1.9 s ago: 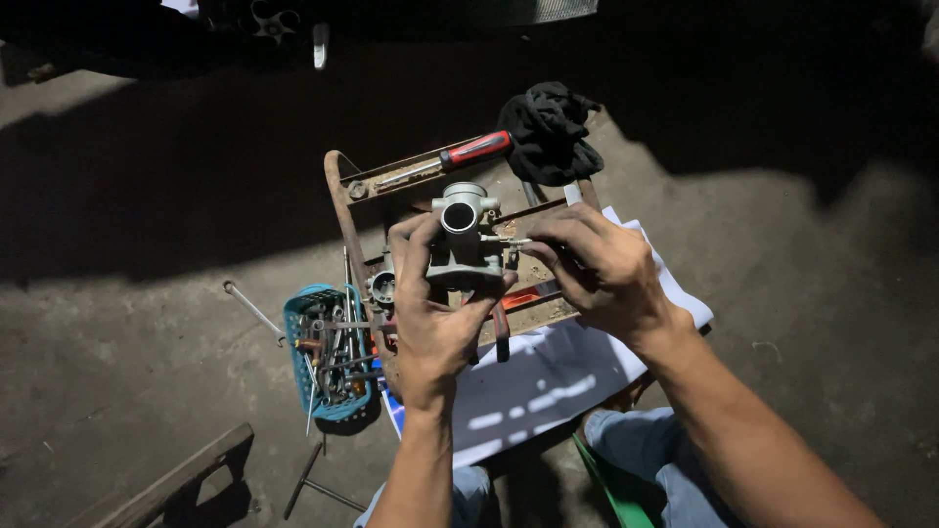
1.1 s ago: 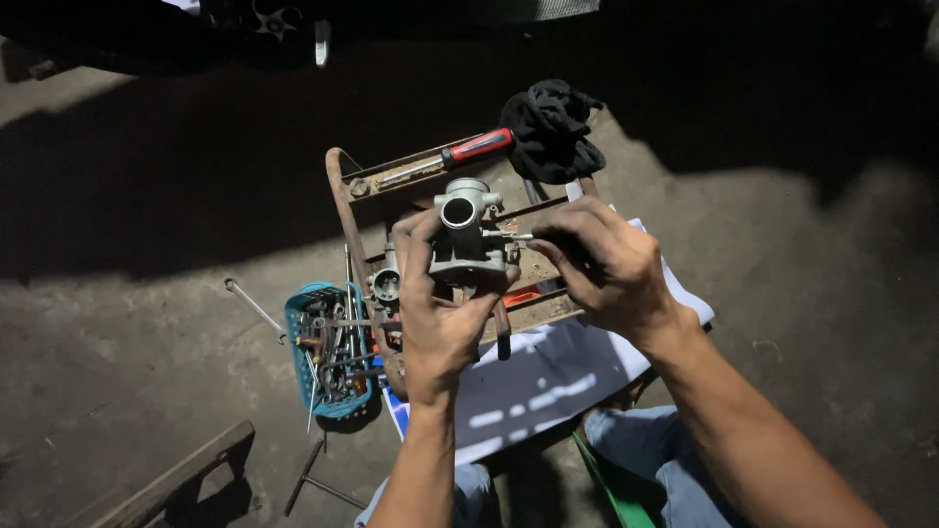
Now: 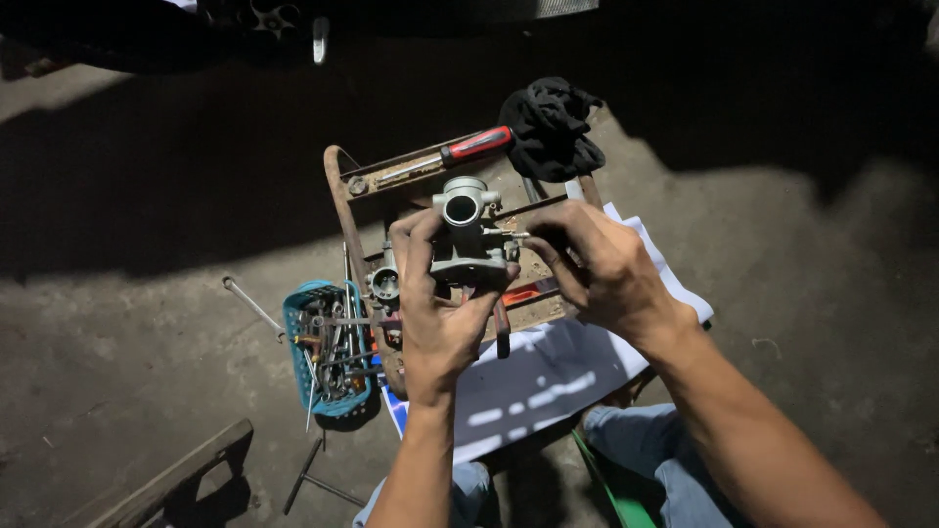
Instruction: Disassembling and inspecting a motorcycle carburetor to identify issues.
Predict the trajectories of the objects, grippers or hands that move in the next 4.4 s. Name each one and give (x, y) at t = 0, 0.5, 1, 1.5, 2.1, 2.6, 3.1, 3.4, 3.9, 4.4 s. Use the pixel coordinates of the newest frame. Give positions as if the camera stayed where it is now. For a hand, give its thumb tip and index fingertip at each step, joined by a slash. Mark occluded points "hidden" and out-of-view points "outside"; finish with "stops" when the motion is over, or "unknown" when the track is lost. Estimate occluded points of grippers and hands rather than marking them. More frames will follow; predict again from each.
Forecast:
large grey metal carburetor: (468, 236) (474, 245) (470, 241) (467, 240) (462, 243) (467, 246) (463, 244) (445, 246) (443, 245) (458, 253)
small metal screw: (518, 235) (521, 241) (518, 236) (513, 234) (510, 241) (508, 243) (508, 243) (500, 246) (499, 246) (506, 256)
left hand: (524, 273)/(458, 203) (534, 280)/(470, 213) (531, 278)/(462, 209) (529, 272)/(462, 207) (521, 275)/(456, 208) (519, 281)/(466, 210) (527, 275)/(456, 212) (506, 251)/(439, 212) (500, 254)/(434, 215) (512, 267)/(460, 231)
right hand: (533, 235)/(528, 222) (536, 230)/(543, 247) (534, 237)/(533, 230) (530, 227)/(526, 219) (519, 236)/(513, 232) (521, 235)/(520, 252) (525, 247)/(522, 244) (518, 256)/(506, 238) (524, 244)/(516, 237) (516, 237)/(541, 288)

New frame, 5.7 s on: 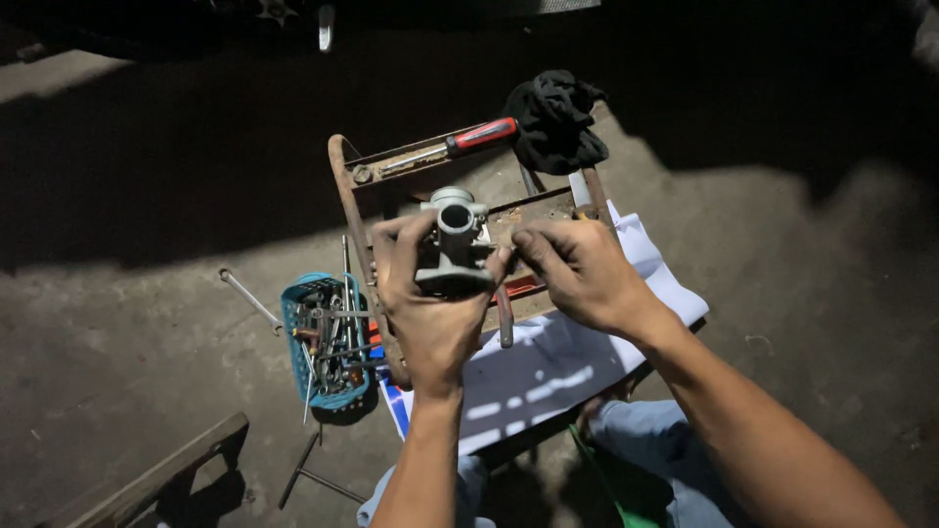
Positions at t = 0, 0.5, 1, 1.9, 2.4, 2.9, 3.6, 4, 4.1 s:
small metal screw: (503, 248) (498, 252) (510, 254) (498, 250) (493, 245) (502, 251) (496, 247) (490, 233) (495, 232)
left hand: (514, 253)/(453, 215) (511, 266)/(455, 220) (517, 263)/(456, 218) (507, 262)/(446, 214) (496, 257)/(436, 206) (510, 256)/(451, 215) (507, 259)/(442, 211) (503, 247)/(439, 196) (487, 243)/(423, 196)
right hand: (518, 231)/(544, 279) (516, 247)/(510, 254) (518, 235)/(551, 291) (518, 234)/(530, 273) (510, 245)/(500, 236) (514, 237)/(541, 284) (508, 240)/(494, 240) (499, 238)/(506, 246) (511, 241)/(510, 227)

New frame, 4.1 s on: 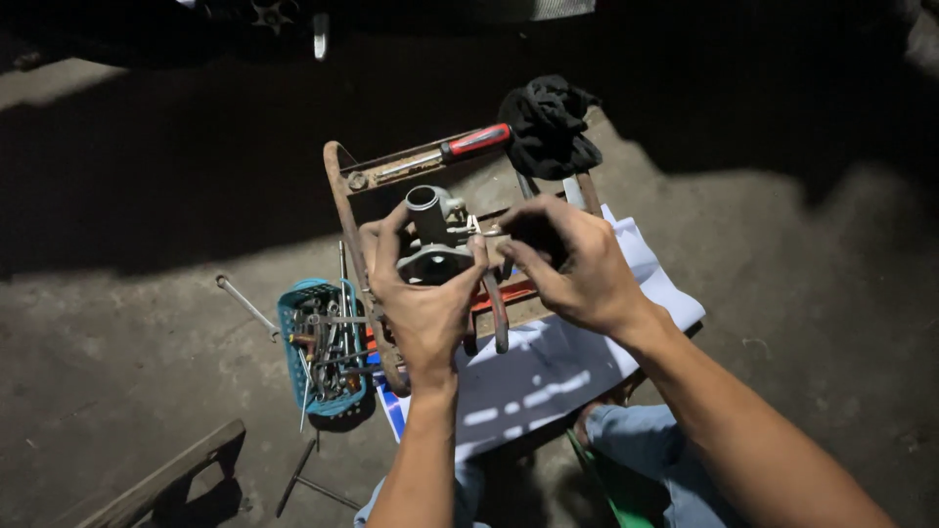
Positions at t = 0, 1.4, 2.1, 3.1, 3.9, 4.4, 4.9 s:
large grey metal carburetor: (436, 239) (445, 243) (429, 239) (416, 274) (437, 277) (437, 282) (456, 285)
small metal screw: (493, 233) (499, 240) (524, 240) (490, 274) (488, 275) (497, 283) (496, 278)
left hand: (484, 245)/(421, 199) (516, 276)/(437, 199) (450, 278)/(415, 229) (373, 259)/(413, 218) (353, 273)/(417, 224) (358, 288)/(439, 251) (392, 279)/(450, 245)
right hand: (508, 242)/(508, 229) (515, 251)/(515, 245) (534, 249)/(539, 240) (507, 278)/(508, 272) (519, 285)/(504, 274) (519, 286)/(508, 278) (520, 296)/(507, 268)

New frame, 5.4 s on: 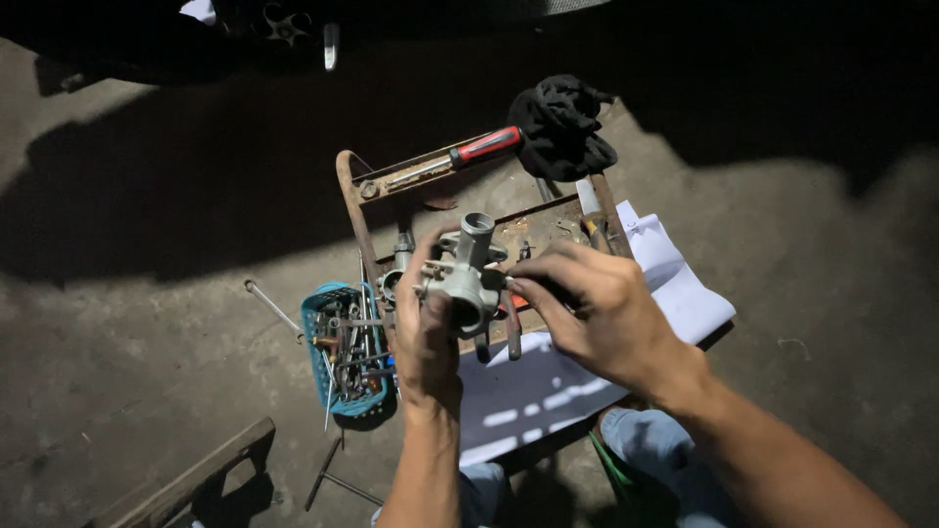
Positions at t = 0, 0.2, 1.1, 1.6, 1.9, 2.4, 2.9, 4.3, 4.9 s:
small metal screw: (506, 277) (497, 273) (514, 262) (511, 265) (512, 262) (513, 256) (511, 261) (507, 256) (499, 251)
left hand: (445, 300)/(461, 220) (439, 332)/(458, 224) (444, 294)/(457, 219) (445, 300)/(458, 219) (453, 301)/(457, 221) (461, 297)/(465, 212) (477, 309)/(471, 217) (476, 289)/(461, 218) (445, 263)/(449, 208)
right hand: (521, 293)/(510, 273) (513, 270)/(509, 278) (521, 256)/(523, 257) (525, 265)/(525, 262) (523, 259)/(519, 255) (514, 254)/(521, 249) (514, 249)/(521, 258) (518, 253)/(517, 249) (522, 252)/(507, 240)

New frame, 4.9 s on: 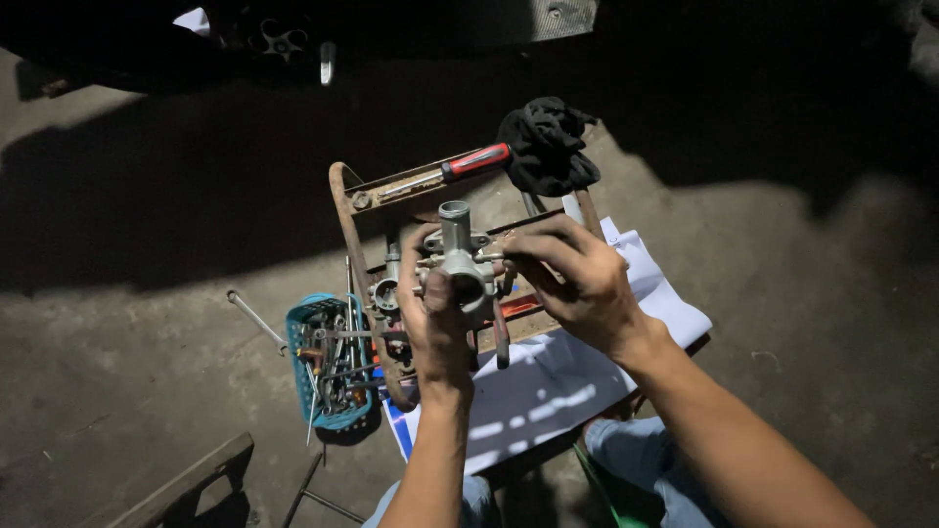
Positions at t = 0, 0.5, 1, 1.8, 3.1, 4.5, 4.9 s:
large grey metal carburetor: (459, 267) (484, 269) (463, 266) (459, 274) (458, 273) (466, 288) (455, 281)
small metal screw: (496, 257) (512, 253) (496, 253) (488, 263) (491, 261) (492, 283) hidden
left hand: (447, 265)/(447, 214) (527, 316)/(464, 213) (442, 304)/(437, 200) (442, 268)/(442, 222) (459, 281)/(435, 227) (473, 311)/(451, 233) (433, 271)/(442, 229)
right hand: (518, 257)/(504, 246) (523, 240)/(516, 267) (525, 255)/(509, 240) (504, 268)/(496, 250) (515, 267)/(499, 247) (498, 274)/(503, 305) (504, 285)/(490, 274)

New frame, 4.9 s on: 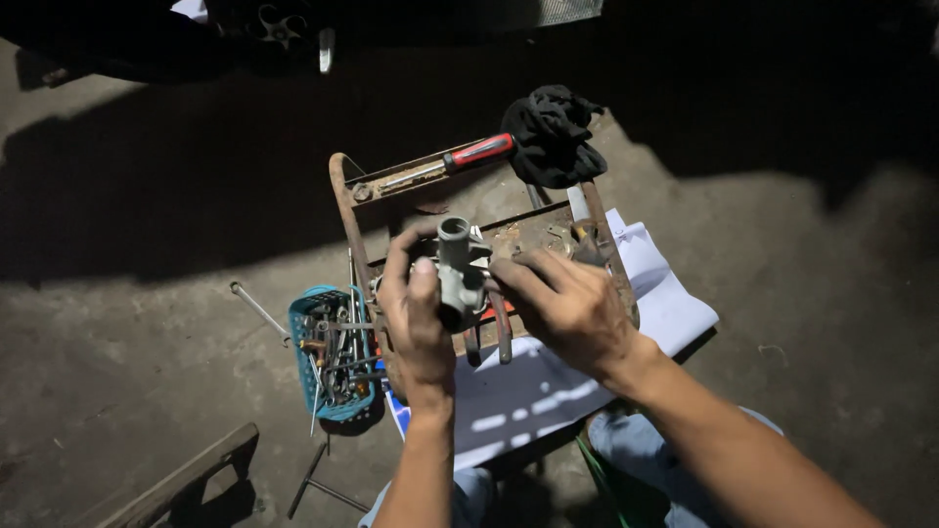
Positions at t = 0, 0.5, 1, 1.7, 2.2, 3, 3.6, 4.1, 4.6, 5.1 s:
large grey metal carburetor: (456, 274) (457, 274) (488, 273) (596, 268) (561, 294) (497, 284) (392, 266) (399, 264) (444, 271) (464, 293)
small black lever piece: hidden hidden hidden hidden hidden hidden (511, 266) (517, 270) (535, 242) (532, 237)
left hand: (433, 264)/(443, 221) (455, 276)/(438, 223) (543, 302)/(433, 237) (508, 286)/(526, 251) (489, 289)/(506, 204) (481, 289)/(481, 246) (371, 296)/(371, 211) (381, 283)/(386, 212) (423, 276)/(447, 211) (434, 282)/(471, 244)
right hand: (506, 278)/(492, 266) (490, 266)/(483, 275) (544, 294)/(546, 205) (635, 214)/(563, 231) (588, 240)/(577, 189) (549, 285)/(504, 227) (561, 234)/(560, 224) (534, 277)/(517, 258) (547, 260)/(547, 238) (548, 246)/(544, 211)

